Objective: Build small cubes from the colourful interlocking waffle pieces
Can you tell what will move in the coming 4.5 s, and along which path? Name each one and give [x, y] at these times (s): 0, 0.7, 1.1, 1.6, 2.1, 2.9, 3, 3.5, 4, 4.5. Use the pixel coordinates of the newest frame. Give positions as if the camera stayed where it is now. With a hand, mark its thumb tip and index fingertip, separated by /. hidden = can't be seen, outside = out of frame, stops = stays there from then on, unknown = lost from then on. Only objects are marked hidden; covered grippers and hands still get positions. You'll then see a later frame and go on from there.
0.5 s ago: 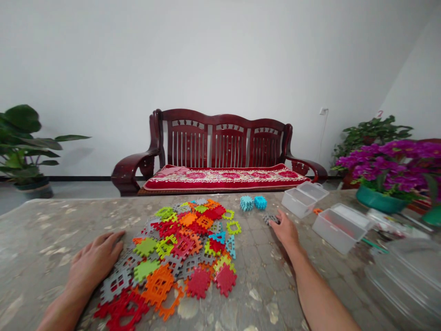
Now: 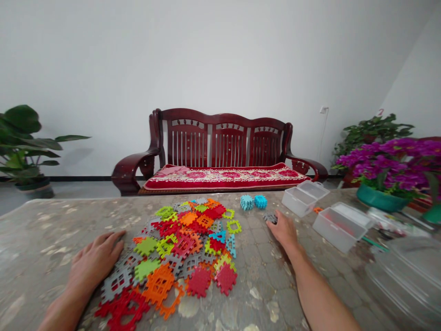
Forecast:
lime green open-frame piece: [234, 226] [234, 226] [233, 226] [247, 222] [248, 223] stops
lime green open-frame piece: [229, 214] [229, 214] [229, 214] [229, 214] [229, 214] [228, 214] [228, 214] [238, 217] [246, 223] [246, 223]
right hand: [270, 221]/[275, 211] [271, 220]/[272, 210] [239, 233]/[234, 230] [255, 217]/[250, 221] [247, 229]/[248, 215] [233, 223]/[229, 216] [232, 223]/[228, 218] [244, 211]/[243, 215] [254, 213]/[252, 212] [254, 232]/[253, 218]

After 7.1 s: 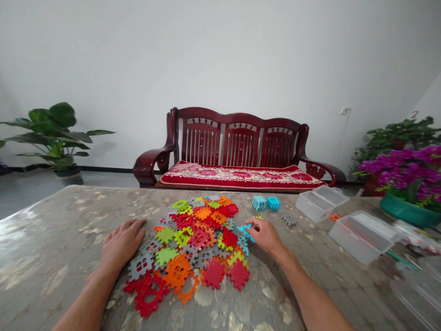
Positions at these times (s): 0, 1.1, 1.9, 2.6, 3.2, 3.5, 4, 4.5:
blue waffle piece: [245, 228] [252, 236] stops
dark red waffle piece: [229, 238] [237, 234] [242, 239] stops
lime green solid waffle piece: [224, 244] [224, 244] [235, 220] [267, 222] [267, 222] [263, 218] [258, 220] [258, 221]
right hand: [250, 229]/[244, 226] [245, 237]/[233, 226] [240, 223]/[234, 219] [276, 228]/[268, 214] [271, 230]/[268, 214] [265, 226]/[264, 211] [261, 227]/[258, 217] [262, 228]/[258, 217]

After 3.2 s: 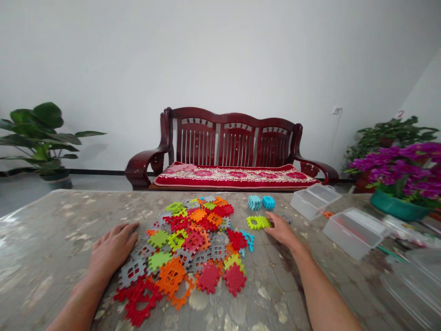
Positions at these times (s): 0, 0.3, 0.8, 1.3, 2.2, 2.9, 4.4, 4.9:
lime green solid waffle piece: [263, 222] [259, 218] [253, 220] [253, 220] [254, 220] hidden hidden hidden
lime green waffle piece: [233, 262] [233, 262] [233, 262] [233, 262] [232, 261] [236, 226] [254, 218] [254, 218]
right hand: [266, 229]/[263, 213] [261, 226]/[259, 211] [257, 227]/[254, 217] [257, 227]/[254, 217] [238, 261]/[231, 250] [242, 233]/[240, 232] [255, 221]/[259, 212] [254, 224]/[258, 214]

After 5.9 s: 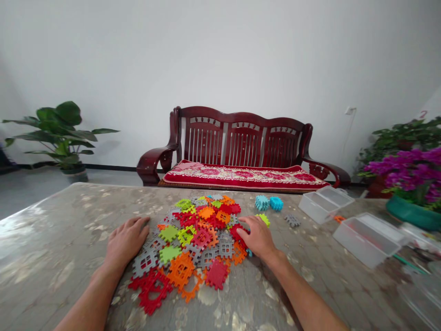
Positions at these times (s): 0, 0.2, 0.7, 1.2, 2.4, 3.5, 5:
grey window waffle piece: hidden [233, 221] hidden hidden [278, 223] stops
orange window waffle piece: [223, 216] [223, 216] [223, 216] [223, 216] [223, 216] [229, 227] [285, 242]
right hand: [240, 228]/[238, 220] [238, 220]/[237, 215] [234, 220]/[234, 221] [234, 215]/[235, 214] [283, 228]/[280, 225] [233, 234]/[231, 222] [297, 227]/[290, 221]

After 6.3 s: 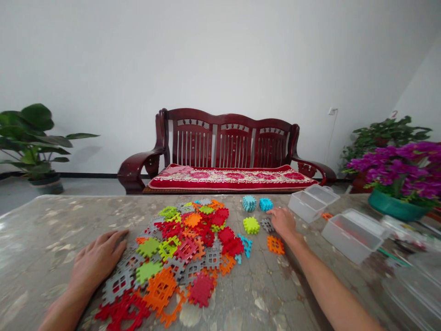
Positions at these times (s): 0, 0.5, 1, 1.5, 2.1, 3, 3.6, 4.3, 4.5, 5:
grey window waffle piece: [267, 225] [267, 225] [267, 225] [267, 225] [267, 223] [263, 216] stops
orange window waffle piece: [276, 245] [276, 245] [276, 245] [276, 245] [276, 245] [276, 245] [276, 245] [275, 244] [271, 235] [262, 224]
right hand: [275, 216]/[265, 214] [272, 214]/[264, 212] [295, 226]/[283, 225] [291, 229]/[278, 224] [283, 235]/[269, 233] [255, 231]/[252, 218] [268, 225]/[263, 222] [274, 250]/[271, 236] [272, 241]/[265, 230] [258, 236]/[253, 227]

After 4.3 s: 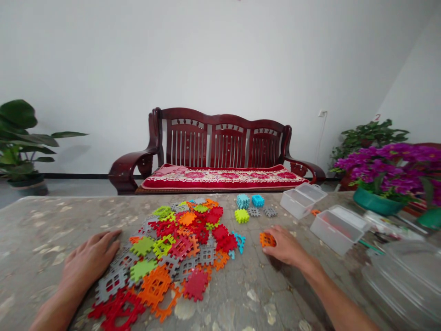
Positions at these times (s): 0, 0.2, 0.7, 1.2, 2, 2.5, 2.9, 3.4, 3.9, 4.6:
red solid waffle piece: [220, 233] [220, 233] [220, 233] [219, 231] [219, 232] [247, 235] [259, 242] [279, 230] stops
orange window waffle piece: [267, 240] [263, 232] [255, 221] stops
right hand: [266, 246]/[264, 233] [265, 238]/[258, 228] [251, 233]/[246, 225] [225, 234]/[223, 225] [220, 234]/[218, 222] [253, 231]/[249, 228] [258, 247]/[255, 239] [277, 233]/[277, 230] [280, 230]/[279, 228] [245, 239]/[244, 230]

